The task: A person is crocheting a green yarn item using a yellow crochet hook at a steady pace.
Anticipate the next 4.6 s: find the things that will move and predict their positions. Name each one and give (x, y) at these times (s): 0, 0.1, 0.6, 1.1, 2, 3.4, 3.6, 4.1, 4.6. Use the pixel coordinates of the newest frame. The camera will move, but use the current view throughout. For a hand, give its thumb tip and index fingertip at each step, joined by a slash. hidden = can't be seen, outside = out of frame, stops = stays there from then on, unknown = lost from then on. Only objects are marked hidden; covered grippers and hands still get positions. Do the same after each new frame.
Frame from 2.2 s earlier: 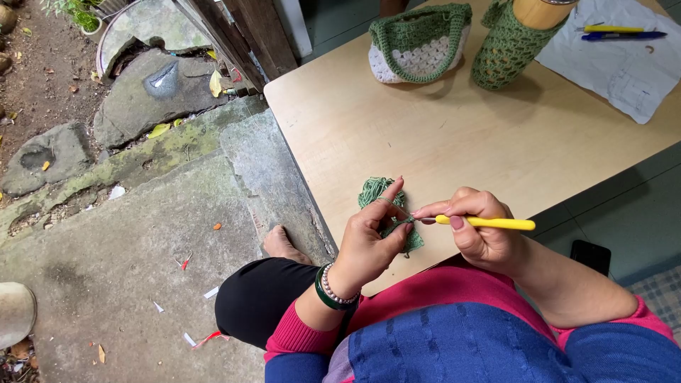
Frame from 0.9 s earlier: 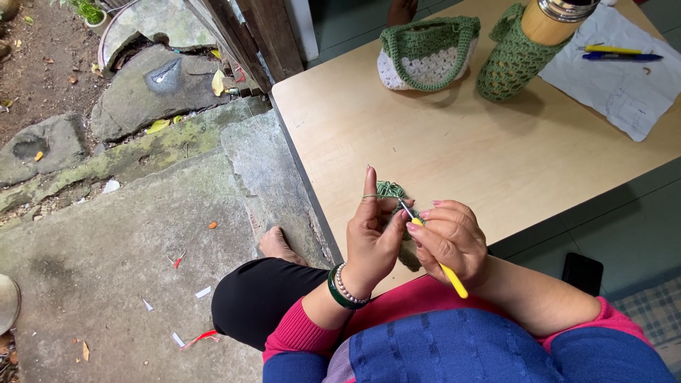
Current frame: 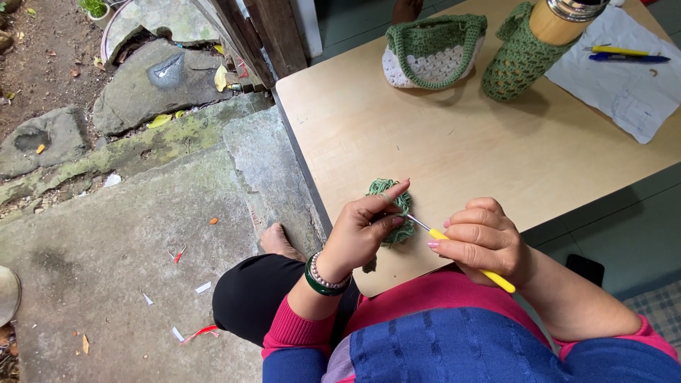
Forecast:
yellow crochet hook: (461, 252) (461, 252) (446, 202) (432, 205) (486, 235) (486, 252) (487, 240) (468, 202) (479, 203)
small green crochet piece: (396, 223) (396, 224) (408, 231) (402, 215) (394, 252) (392, 254) (402, 255) (419, 233) (412, 239)
left hand: (404, 222)/(407, 185) (402, 215)/(409, 196) (412, 216)/(406, 182) (400, 206)/(368, 188) (409, 243)/(417, 194) (408, 245)/(423, 203) (416, 243)/(424, 202) (429, 241)/(426, 195) (421, 232)/(422, 200)
right hand: (441, 253)/(432, 248) (444, 254)/(435, 247) (446, 191)/(433, 194) (435, 199)/(423, 194) (470, 244)/(458, 241) (460, 257)/(452, 256) (462, 244)/(454, 244) (458, 196)/(450, 201) (474, 200)/(466, 202)

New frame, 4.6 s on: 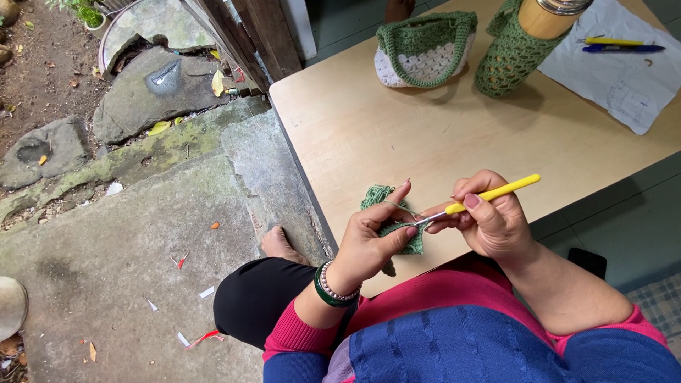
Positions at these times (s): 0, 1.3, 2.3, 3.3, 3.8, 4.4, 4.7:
yellow crochet hook: (475, 200) (440, 241) (475, 213) (470, 216) (491, 240) (466, 209) (473, 201)
small green crochet piece: (409, 238) (405, 223) (410, 236) (407, 233) (403, 244) (419, 240) (413, 244)
left hand: (417, 231)/(417, 199) (413, 218)/(411, 207) (412, 228)/(408, 185) (407, 224)/(391, 178) (406, 239)/(419, 199) (422, 239)/(423, 201) (419, 240)/(421, 219)
right hand: (470, 197)/(462, 199) (424, 230)/(418, 220) (467, 216)/(452, 214) (460, 222)/(451, 213) (478, 247)/(465, 243) (456, 209)/(449, 211) (464, 200)/(457, 203)

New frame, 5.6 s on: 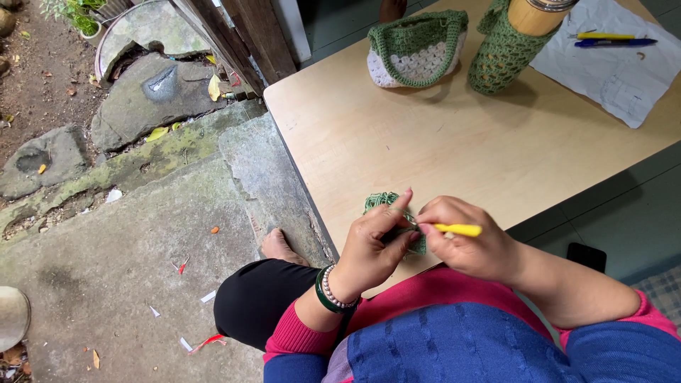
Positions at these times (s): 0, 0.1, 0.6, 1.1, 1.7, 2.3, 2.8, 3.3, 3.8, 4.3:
yellow crochet hook: (447, 228) (441, 237) (462, 243) (448, 201) (454, 199) (463, 198) (463, 208) (478, 206) (481, 236) (487, 224)
small green crochet piece: (413, 238) (410, 232) (398, 233) (407, 222) (411, 222) (408, 232) (410, 241) stops
loose green yarn bundle: (384, 207) (384, 207) (384, 207) (384, 207) (404, 245) (399, 259) stops
left hand: (417, 233)/(414, 198) (411, 226)/(400, 183) (396, 227)/(397, 191) (405, 216)/(396, 180) (414, 220)/(403, 187) (414, 224)/(406, 191) (416, 235)/(405, 191) (421, 239)/(416, 198) stops
right hand: (424, 227)/(418, 219) (418, 228)/(412, 219) (441, 249)/(432, 242) (443, 196)/(432, 196) (461, 196)/(441, 193) (471, 200)/(444, 195) (461, 209)/(440, 206) (475, 207)/(459, 210) (454, 236)/(447, 231) (474, 228)/(459, 229)

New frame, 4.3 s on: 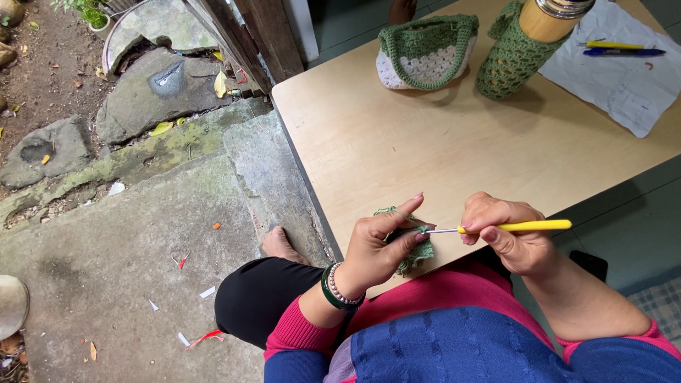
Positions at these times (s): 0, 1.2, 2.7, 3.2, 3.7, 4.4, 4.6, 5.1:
yellow crochet hook: (496, 228) (494, 230) (486, 227) (478, 210) (464, 216) (461, 206) (448, 201) (454, 205)
small green crochet piece: (419, 245) (419, 242) (418, 235) (418, 232) (422, 232) (420, 231) (417, 223) (408, 216)
loose green yarn bundle: (405, 262) (405, 262) (405, 262) (405, 262) (405, 262) (405, 262) (405, 262) (400, 245)
left hand: (427, 236)/(423, 198) (427, 229)/(421, 223) (420, 221)/(414, 210) (421, 218)/(413, 186) (421, 223)/(408, 182) (422, 222)/(407, 179) (410, 206)/(391, 175) (407, 216)/(370, 168)
right hand: (483, 231)/(468, 231) (468, 229)/(460, 231) (461, 221)/(453, 221) (471, 206)/(454, 205) (456, 215)/(447, 207) (450, 203)/(440, 199) (445, 196)/(434, 192) (452, 206)/(439, 198)

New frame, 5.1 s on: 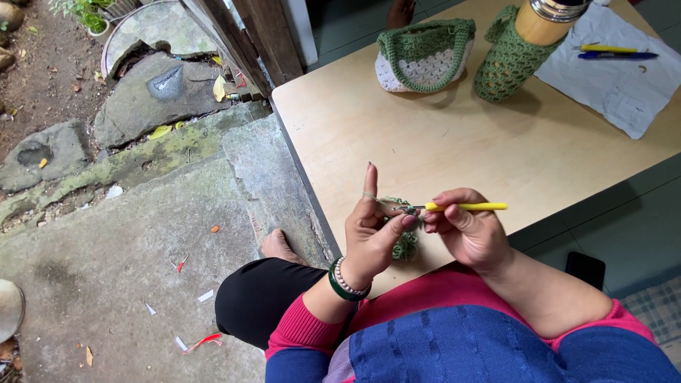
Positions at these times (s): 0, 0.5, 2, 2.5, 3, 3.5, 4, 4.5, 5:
yellow crochet hook: (453, 206) (490, 220) (440, 204) (461, 198) (446, 209) (448, 201) (440, 202) (445, 198) (494, 186)
small green crochet piece: (409, 218) (405, 246) (416, 227) (435, 228) (429, 228) (432, 221) (432, 221) (431, 216) (407, 221)
loose green yarn bundle: (401, 246) (402, 218) (405, 233) (400, 235) (404, 246) stops
left hand: (407, 217)/(370, 171) (411, 235)/(397, 176) (417, 222)/(397, 174) (378, 196)/(391, 189) (423, 253)/(417, 248) (427, 233)/(416, 227) (411, 233)/(415, 234) (419, 238)/(421, 220) (407, 207)/(405, 192)
right hand: (451, 208)/(439, 201) (472, 232)/(462, 224) (412, 218)/(411, 216) (428, 211)/(431, 217) (427, 223)/(425, 225) (425, 217)/(422, 218) (424, 220)/(425, 225) (426, 215)/(427, 222) (467, 171)/(449, 174)

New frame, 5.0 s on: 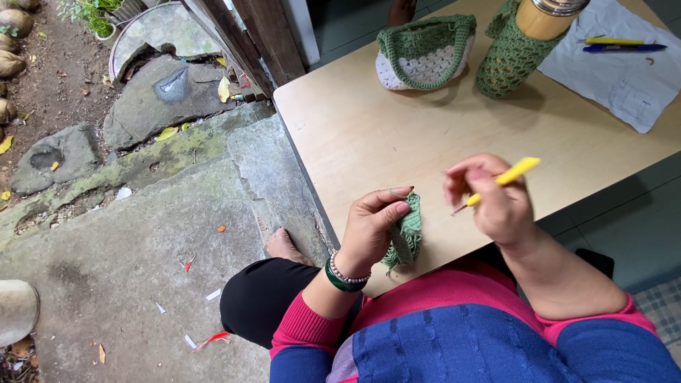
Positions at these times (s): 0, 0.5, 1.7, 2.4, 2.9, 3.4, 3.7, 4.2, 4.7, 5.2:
yellow crochet hook: (495, 184) (492, 210) (480, 220) (475, 223) (473, 222) (474, 220) (463, 226) (457, 223) (466, 197) (467, 199)
left hand: (408, 206)/(406, 191) (402, 204)/(401, 195) (403, 203)/(404, 198) (402, 202)/(404, 195) (403, 202)/(404, 196) (407, 207)/(409, 199) (405, 204)/(404, 182) (416, 213)/(387, 174) stops
right hand: (467, 169)/(450, 172) (475, 202)/(463, 205) (455, 222)/(451, 218) (449, 224)/(445, 221) (448, 223)/(445, 220) (448, 220)/(445, 216) (442, 228)/(436, 219) (443, 222)/(432, 214) (467, 195)/(453, 191) (461, 198)/(447, 194)

